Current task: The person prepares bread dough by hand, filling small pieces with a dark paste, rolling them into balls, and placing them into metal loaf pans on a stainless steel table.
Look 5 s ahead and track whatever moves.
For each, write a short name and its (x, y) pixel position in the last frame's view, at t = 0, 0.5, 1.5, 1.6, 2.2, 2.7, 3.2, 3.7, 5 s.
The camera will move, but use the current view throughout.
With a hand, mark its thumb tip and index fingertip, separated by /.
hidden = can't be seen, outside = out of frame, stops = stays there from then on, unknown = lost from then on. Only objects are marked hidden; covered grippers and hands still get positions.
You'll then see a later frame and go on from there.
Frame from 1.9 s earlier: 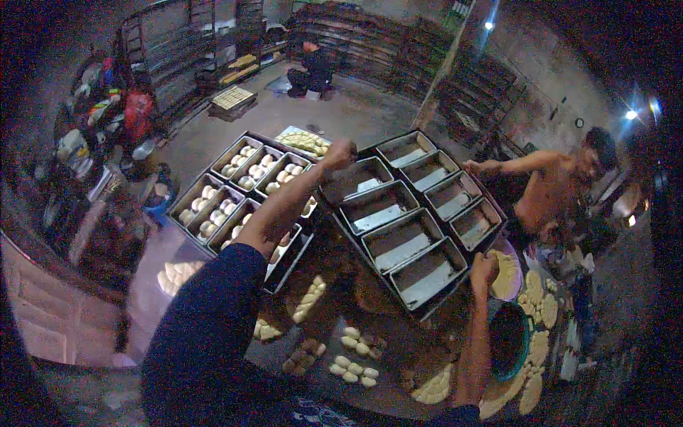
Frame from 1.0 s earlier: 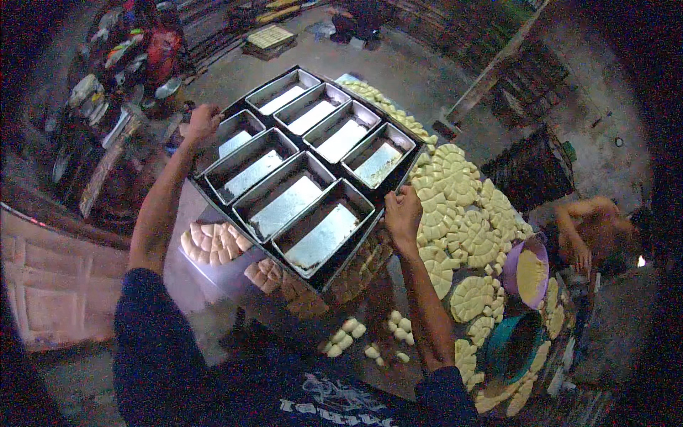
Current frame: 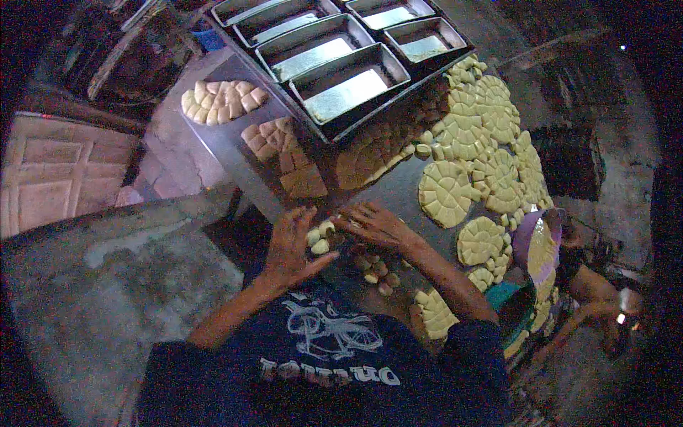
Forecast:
cluster of six dough balls: (322, 237) (323, 235) (337, 99) (335, 99) (340, 89) (346, 89) (349, 84) stops
cluster of six dough balls: (403, 241) (403, 241) (403, 241) (403, 241) (403, 241) (403, 241) (403, 241) (395, 241) (318, 49)
left hand: (329, 248)/(309, 212) (324, 250)/(312, 228) (335, 107)/(326, 83) (336, 107)/(326, 81) (336, 106)/(327, 77) (330, 96)/(335, 70) (373, 231)/(395, 213) (379, 239)/(398, 226) (303, 68)/(295, 46)
right hand: (358, 229)/(339, 219) (343, 224)/(323, 219) (359, 87)/(353, 80) (359, 89)/(351, 81) (375, 88)/(357, 78) (371, 74)/(361, 66) (421, 226)/(436, 210) (386, 250)/(406, 231) (344, 50)/(315, 33)

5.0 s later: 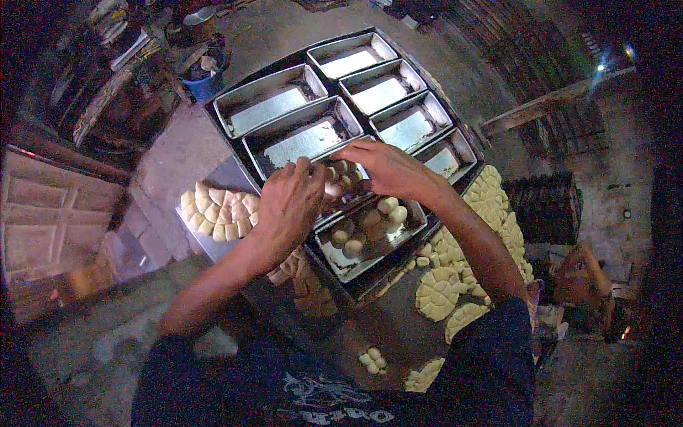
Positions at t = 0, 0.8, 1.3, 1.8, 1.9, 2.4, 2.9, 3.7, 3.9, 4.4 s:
cluster of six dough balls: (339, 178) (334, 180) (353, 175) (338, 180) stops
cluster of six dough balls: (374, 361) (374, 361) (374, 361) (374, 361) (374, 361) (366, 355) (373, 354) (295, 143) (302, 147) (315, 140)
left hand: (324, 201)/(316, 175) (309, 204)/(305, 180) (340, 188)/(341, 167) (342, 241)/(354, 225) (353, 311)/(363, 299) (354, 349)/(370, 340) (358, 352)/(367, 338) (290, 154)/(286, 129) (285, 162)/(281, 142) (308, 147)/(302, 125)
right hand: (366, 180)/(338, 157) (373, 170)/(356, 158) (375, 167)/(354, 152) (406, 202)/(399, 182) (421, 267)/(422, 252) (355, 362)/(378, 347) (371, 363)/(379, 350) (314, 134)/(304, 122) (322, 136)/(306, 125) (338, 135)/(325, 122)

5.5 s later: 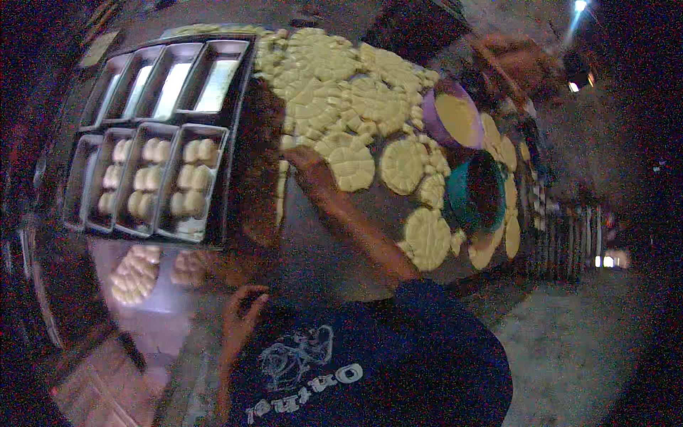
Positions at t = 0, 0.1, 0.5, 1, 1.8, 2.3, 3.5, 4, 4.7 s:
small dough piece: (407, 250) (407, 250) (415, 252) (438, 259) (476, 224) (490, 209) (464, 246) (430, 254) (421, 259)
left hand: (263, 296)/(262, 289) (255, 295)/(253, 286) (304, 287)/(301, 280) (387, 249)/(380, 236) (461, 270)/(459, 259) (400, 244)/(395, 239) (430, 246)/(431, 249) (412, 253)/(406, 244) (397, 247)/(394, 240)
right hand: (297, 167)/(288, 157) (284, 186)/(279, 178) (402, 252)/(397, 241) (401, 257)/(403, 247) (425, 268)/(418, 257) (472, 213)/(468, 202) (449, 253)/(446, 219) (418, 259)/(416, 255) (406, 266)/(413, 251)

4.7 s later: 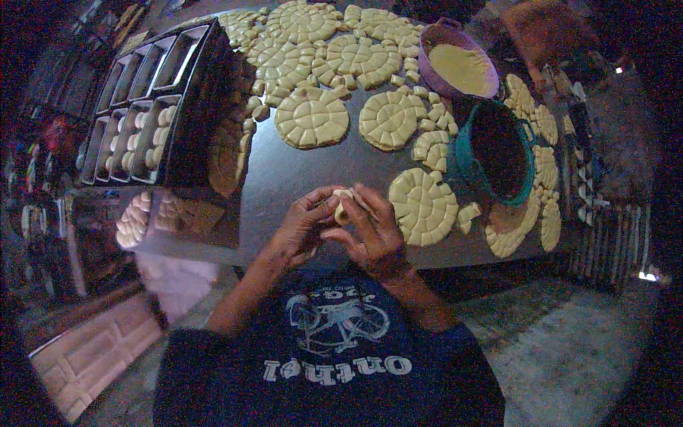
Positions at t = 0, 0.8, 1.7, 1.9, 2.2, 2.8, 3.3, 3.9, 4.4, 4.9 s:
small dough piece: (343, 206) (335, 200) (336, 223) (333, 226) (313, 224) (314, 207) stops
small dough piece: hidden hidden hidden hidden (388, 225) (384, 219) (381, 215) (421, 101) (437, 45) (433, 53)
left hand: (334, 197)/(343, 192) (329, 197)/(334, 189) (327, 214)/(321, 200) (326, 218)/(310, 188) (311, 225)/(296, 184) (253, 213)/(246, 198) (310, 205)/(306, 194) (446, 241)/(447, 219) (335, 180)/(335, 181) (318, 172)/(319, 171)
right hand: (343, 220)/(342, 198) (344, 222)/(339, 207) (339, 217)/(340, 220) (334, 222)/(335, 218) (323, 227)/(321, 214) (384, 228)/(370, 221) (379, 221)/(373, 204) (396, 202)/(391, 185) (433, 43)/(433, 38) (424, 42)/(422, 41)

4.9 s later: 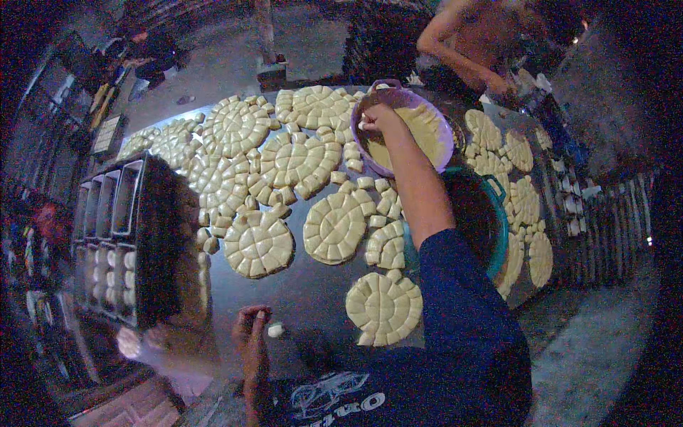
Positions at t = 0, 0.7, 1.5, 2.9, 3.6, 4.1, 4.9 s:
small dough piece: (364, 123) (320, 309) (279, 366) (269, 355) (274, 362) (276, 366) hidden
left hand: (261, 314)/(263, 311) (296, 320)/(317, 310) (281, 368)/(277, 355) (260, 350)/(267, 340) (275, 372)/(275, 365) (274, 370)/(259, 345) (266, 405)/(228, 392)
right hand: (354, 111)/(352, 110) (331, 320)/(325, 268) (304, 366)/(287, 364) (283, 368)/(272, 365) (282, 367)/(283, 364) (281, 363)/(277, 351) (334, 343)/(324, 337)

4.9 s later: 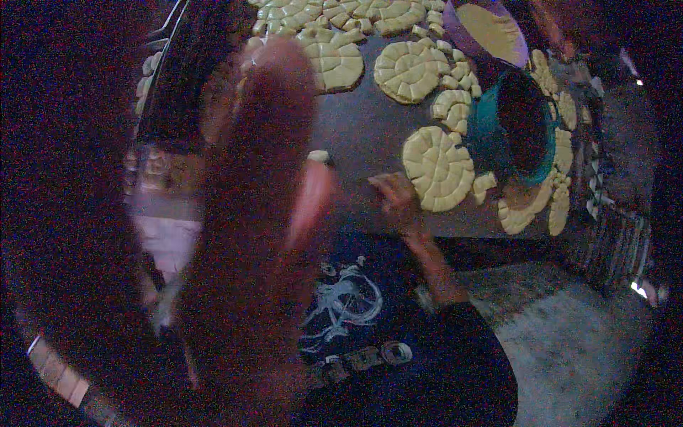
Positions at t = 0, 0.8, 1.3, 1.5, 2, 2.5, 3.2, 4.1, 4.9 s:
small dough piece: hidden (419, 169) (468, 108) (483, 89) (510, 51) (469, 42) (471, 45) (406, 140) (350, 178)
left hand: (343, 214)/(321, 145) (387, 162)/(384, 139) (479, 203)/(487, 181) (466, 226)/(471, 204) (372, 156)/(373, 152) (319, 154)/(322, 154) (324, 153)/(325, 151) (375, 148)/(379, 149) (334, 153)/(341, 154)
right hand: (380, 192)/(372, 182) (409, 174)/(401, 157) (484, 172)/(462, 144) (467, 167)/(453, 141) (509, 64)/(502, 38) (471, 45)/(452, 33) (469, 41)/(455, 34) (409, 158)/(418, 111) (377, 182)/(369, 168)

